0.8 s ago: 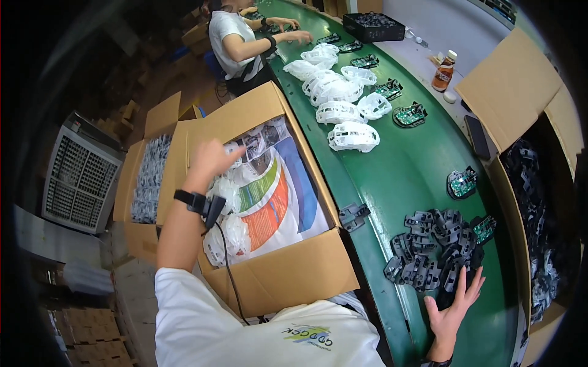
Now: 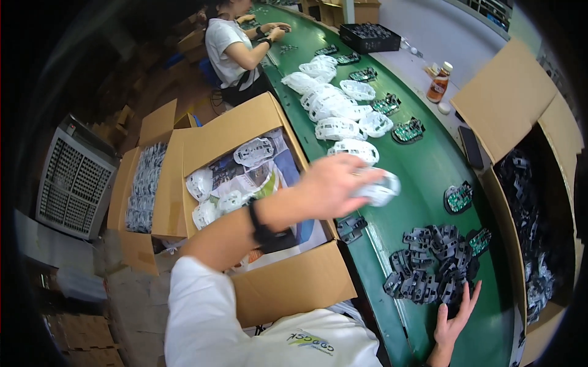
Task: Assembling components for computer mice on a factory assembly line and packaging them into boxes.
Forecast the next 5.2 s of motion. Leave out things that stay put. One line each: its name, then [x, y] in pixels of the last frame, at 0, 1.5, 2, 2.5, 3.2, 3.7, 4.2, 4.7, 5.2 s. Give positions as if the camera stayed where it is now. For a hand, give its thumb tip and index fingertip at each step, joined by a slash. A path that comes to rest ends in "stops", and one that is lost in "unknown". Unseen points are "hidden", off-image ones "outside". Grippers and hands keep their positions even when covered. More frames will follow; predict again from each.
white plastic mouse shell: [377, 188] [363, 167] stops
white plastic mouse shell: [254, 151] [254, 151] [254, 151] [269, 137] [397, 113] stops
bunch of white mouse shells: [221, 245] [221, 245] [221, 245] [221, 245] [221, 245] [224, 227] [254, 149] [299, 48] [324, 62]
left hand: [357, 203]/[373, 175] [340, 96]/[323, 63] [252, 175]/[240, 160] [271, 149]/[264, 136] [244, 176]/[224, 164] [239, 244]/[221, 210] [262, 170]/[250, 117] [301, 64]/[303, 38] [329, 62]/[333, 43]
right hand: [444, 305]/[468, 283] [450, 304]/[463, 290] [455, 304]/[467, 289] [453, 304]/[464, 290] [466, 306]/[475, 293] [468, 305]/[474, 291] [461, 305]/[471, 293] [450, 328]/[459, 318] [450, 326]/[459, 319]

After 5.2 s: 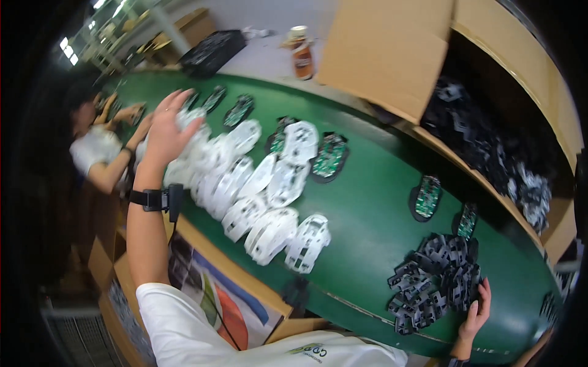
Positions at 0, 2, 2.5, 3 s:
white plastic mouse shell: [308, 243] [363, 254] [402, 270] [415, 299]
pile of black plastic parts: [435, 281] [421, 252] [449, 266] [449, 266]
black plastic mouse part: hidden hidden [423, 263] [453, 271]
left hand: [196, 120]/[188, 92] [353, 275]/[379, 242] [415, 296]/[415, 249] [406, 317]/[413, 290]
right hand: [476, 303]/[482, 286] [381, 292]/[413, 237] [415, 278]/[434, 244] [441, 279]/[461, 267]

